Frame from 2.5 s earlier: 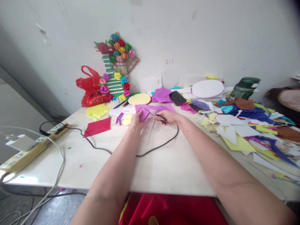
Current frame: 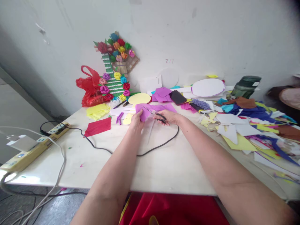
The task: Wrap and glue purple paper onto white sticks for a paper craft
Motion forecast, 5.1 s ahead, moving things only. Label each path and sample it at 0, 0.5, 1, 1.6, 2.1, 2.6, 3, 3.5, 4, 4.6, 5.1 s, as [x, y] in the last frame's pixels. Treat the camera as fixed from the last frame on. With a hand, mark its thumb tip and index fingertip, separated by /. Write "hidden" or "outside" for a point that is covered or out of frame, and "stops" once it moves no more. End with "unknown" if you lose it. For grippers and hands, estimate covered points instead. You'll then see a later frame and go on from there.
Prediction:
small purple paper piece: [144, 113] [144, 113] [145, 115] [147, 116] stops
right hand: [154, 117]/[154, 120] [154, 117]/[154, 120] [157, 118]/[159, 121] [158, 118]/[159, 121] [156, 116]/[159, 121] stops

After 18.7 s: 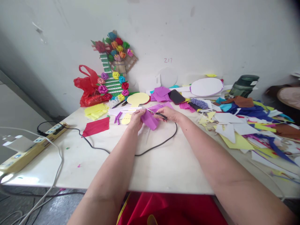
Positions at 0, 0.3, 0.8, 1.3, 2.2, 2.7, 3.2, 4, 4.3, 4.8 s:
black-handled scissors: [156, 113] [156, 113] [160, 108] [183, 92] [186, 107] [187, 115] stops
small purple paper piece: [150, 121] [150, 120] [150, 120] [148, 119] [150, 121] [150, 121] [153, 121] [159, 123] stops
purple crepe paper sheet: [158, 108] [158, 107] [154, 110] [170, 101] [177, 106] [176, 107] [183, 106] stops
right hand: [153, 117]/[157, 119] [154, 118]/[156, 119] [157, 110]/[161, 113] [176, 95]/[178, 97] [178, 115]/[183, 109] [177, 106]/[176, 105] [151, 113]/[156, 114] [157, 116]/[161, 116] [156, 118]/[160, 119] [156, 118]/[160, 118]

